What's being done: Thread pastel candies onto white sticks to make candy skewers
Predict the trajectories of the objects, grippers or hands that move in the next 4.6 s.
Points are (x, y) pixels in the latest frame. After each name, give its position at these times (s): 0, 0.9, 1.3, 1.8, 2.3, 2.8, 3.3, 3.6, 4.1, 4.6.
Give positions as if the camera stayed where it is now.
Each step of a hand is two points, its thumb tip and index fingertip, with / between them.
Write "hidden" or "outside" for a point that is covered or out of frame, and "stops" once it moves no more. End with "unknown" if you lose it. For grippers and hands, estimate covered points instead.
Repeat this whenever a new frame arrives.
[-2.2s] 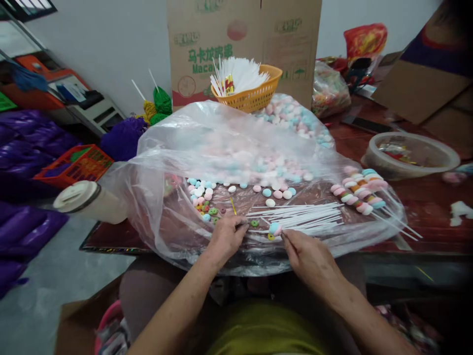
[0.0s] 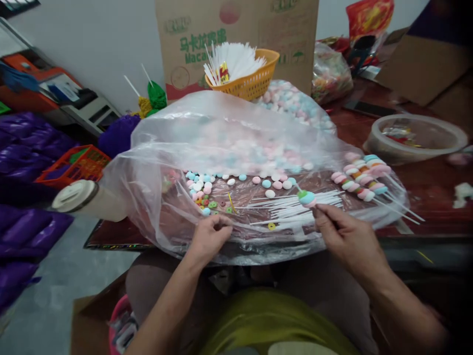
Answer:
white stick with pastel candies: (311, 202) (273, 233) (280, 219) (294, 177) (261, 208) (256, 209) (259, 226) (258, 226) (253, 223) (255, 219)
green ring candy: (302, 194) (263, 228) (272, 217) (264, 205) (254, 189) (248, 194) (249, 219) (248, 220) (244, 216) (248, 212)
yellow ring candy: (271, 227) (252, 220) (270, 215) (285, 167) (251, 183) (244, 191) (244, 217) (244, 219) (242, 215) (245, 211)
white round marshmallow: (270, 193) (270, 193) (270, 193) (287, 187) (247, 204) (244, 215) (235, 210) (239, 215) (239, 212) (243, 208)
white round marshmallow: hidden hidden hidden (259, 192) (246, 212) (242, 219) (231, 208) (235, 213) (235, 210) (240, 206)
left hand: (233, 228)/(232, 227) (259, 221)/(256, 219) (268, 220)/(274, 210) (262, 190)/(260, 191) (253, 213)/(248, 201) (246, 222)/(244, 214) (239, 214)/(233, 204) (237, 224)/(238, 210) (234, 220)/(235, 207) (224, 207)/(225, 199)
right hand: (312, 218)/(306, 215) (285, 242)/(280, 248) (290, 223)/(284, 227) (283, 187)/(286, 192) (256, 209)/(261, 212) (245, 216)/(244, 213) (271, 239)/(259, 232) (271, 239)/(262, 235) (272, 239)/(267, 245) (260, 232)/(258, 243)

